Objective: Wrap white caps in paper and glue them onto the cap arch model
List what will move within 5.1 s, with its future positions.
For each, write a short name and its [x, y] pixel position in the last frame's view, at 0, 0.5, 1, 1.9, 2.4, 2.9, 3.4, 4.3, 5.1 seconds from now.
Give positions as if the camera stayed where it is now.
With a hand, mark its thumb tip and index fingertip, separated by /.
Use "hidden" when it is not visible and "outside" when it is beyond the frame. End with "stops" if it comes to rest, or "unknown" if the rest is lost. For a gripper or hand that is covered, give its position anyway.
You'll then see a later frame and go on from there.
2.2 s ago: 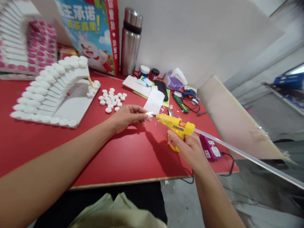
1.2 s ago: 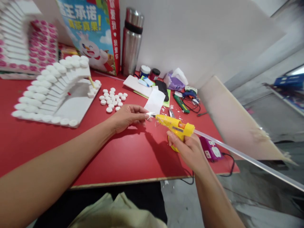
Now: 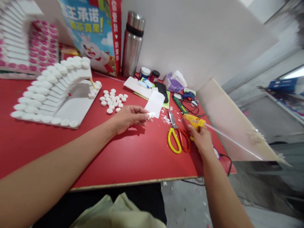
white paper-wrapped cap: [152, 115] [150, 113] [147, 111] [148, 112] [148, 113] [145, 111] [145, 112] [146, 112] [144, 110]
left hand: [152, 117]/[149, 116] [151, 114]/[148, 115] [150, 112]/[145, 112] [150, 112]/[145, 114] [151, 113]/[148, 113] [152, 113]/[147, 111] [150, 114]/[147, 111] [150, 111]/[145, 112] [146, 108]/[143, 110]
right hand: [188, 123]/[191, 127] [172, 123]/[171, 117] [152, 113]/[151, 111] [150, 112]/[151, 112] [150, 113]/[149, 113] [152, 117]/[146, 114] [154, 116]/[147, 115] [157, 114]/[151, 112] [149, 114]/[145, 108]

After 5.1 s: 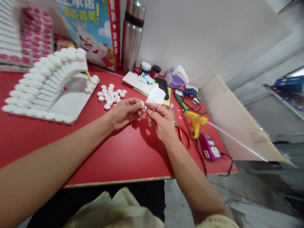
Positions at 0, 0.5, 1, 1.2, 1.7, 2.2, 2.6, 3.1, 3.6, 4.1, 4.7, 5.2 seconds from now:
yellow hot glue gun: [196, 120] [196, 120] [196, 120] [196, 120] [196, 121] [205, 116] [180, 121] [176, 122] [176, 122] [175, 122] [176, 123] [190, 116]
white paper-wrapped cap: [143, 106] [146, 106] [147, 110] [147, 113] [149, 115] [149, 113] [148, 112] [148, 112] [147, 112] [147, 112] [147, 111] [146, 110]
left hand: [146, 104]/[143, 106] [148, 106]/[144, 105] [150, 111]/[147, 106] [149, 113]/[149, 105] [150, 117]/[149, 111] [150, 113]/[147, 110] [150, 113]/[147, 110] [149, 112]/[146, 109] [149, 112]/[146, 109] [149, 112]/[146, 110] [149, 111]/[145, 109] [148, 110]/[145, 107]
right hand: [149, 110]/[145, 104] [151, 107]/[153, 106] [149, 109]/[150, 112] [166, 116]/[167, 120] [196, 127]/[197, 130] [196, 119]/[195, 120] [172, 126]/[170, 136] [167, 126]/[169, 137] [167, 126]/[172, 141] [165, 127]/[172, 140] [166, 127]/[172, 140] [180, 119]/[180, 130]

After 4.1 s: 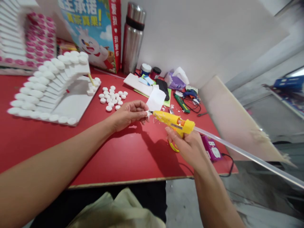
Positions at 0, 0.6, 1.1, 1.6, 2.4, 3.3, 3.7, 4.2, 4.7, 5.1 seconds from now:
yellow hot glue gun: [176, 124] [177, 124] [190, 117] [196, 118] stops
white paper-wrapped cap: [148, 113] [148, 112] [147, 111] [146, 109] [145, 104] [143, 106] stops
left hand: [150, 114]/[147, 111] [150, 113]/[146, 111] [149, 112]/[146, 108] [147, 109]/[144, 106] [145, 106]/[143, 103] [146, 106]/[141, 102] [147, 107]/[143, 102] [146, 107]/[144, 103] [146, 107]/[143, 104] [146, 107]/[141, 104]
right hand: [166, 128]/[173, 141] [167, 129]/[173, 141] [181, 120]/[181, 131] [190, 118]/[188, 123] [154, 108]/[147, 97] [150, 113]/[140, 99] [150, 113]/[140, 102] [152, 113]/[144, 102] [149, 113]/[145, 109] [150, 115]/[145, 109]

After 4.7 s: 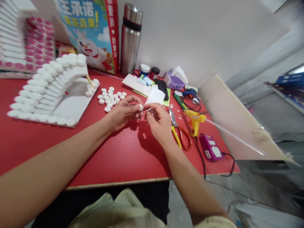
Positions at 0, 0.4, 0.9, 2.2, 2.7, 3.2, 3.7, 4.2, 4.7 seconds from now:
white paper-wrapped cap: [141, 108] [140, 107] [140, 107] [142, 110] [142, 112] [144, 114] [145, 118] [145, 121] [144, 115]
left hand: [144, 107]/[141, 104] [144, 107]/[139, 105] [144, 105]/[139, 104] [146, 109]/[141, 106] [146, 110]/[141, 107] [146, 112]/[146, 106] [146, 117]/[153, 112] [146, 120]/[157, 117] [146, 113]/[147, 113]
right hand: [147, 113]/[144, 109] [148, 116]/[143, 110] [147, 114]/[144, 107] [149, 115]/[148, 103] [150, 117]/[147, 102] [156, 109]/[160, 99] [148, 109]/[150, 109] [160, 103]/[159, 111] unknown

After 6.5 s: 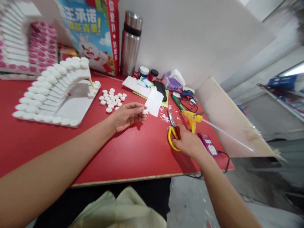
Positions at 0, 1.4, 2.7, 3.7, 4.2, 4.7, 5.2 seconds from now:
scissors with yellow and red handles: [174, 128] [162, 129] [170, 129] [161, 130] [176, 126] [174, 126] [177, 123]
left hand: [145, 109]/[145, 108] [148, 114]/[146, 112] [148, 115]/[147, 110] [150, 117]/[147, 115] [147, 112]/[148, 109] [148, 113]/[148, 109] [147, 112]/[146, 107]
right hand: [175, 138]/[177, 129] [151, 136]/[161, 126] [157, 135]/[166, 123] [149, 136]/[158, 128] [168, 128]/[174, 125] [173, 130]/[177, 127] [152, 99]/[149, 108]

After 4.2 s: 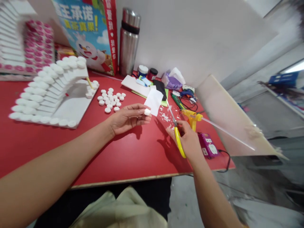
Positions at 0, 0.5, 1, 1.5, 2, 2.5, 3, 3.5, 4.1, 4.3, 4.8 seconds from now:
white paper-wrapped cap: [147, 112] [147, 112] [144, 108] [145, 112] [146, 112] [145, 110] [138, 102] [120, 82] [125, 94] stops
left hand: [146, 112]/[147, 109] [148, 113]/[147, 108] [146, 111]/[146, 107] [144, 115]/[147, 111] [146, 115]/[147, 113] [148, 114]/[144, 110] [139, 101]/[138, 102] [124, 83]/[122, 82] [128, 102]/[127, 106] [127, 103]/[127, 104] [143, 108]/[143, 107]
right hand: [168, 128]/[174, 124] [173, 129]/[178, 126] [152, 98]/[149, 108] [144, 108]/[148, 116] [145, 111]/[149, 117] [149, 104]/[146, 110] [148, 108]/[151, 112] [161, 101]/[164, 112] [166, 99]/[171, 109] [167, 96]/[167, 107] [158, 109]/[159, 109]

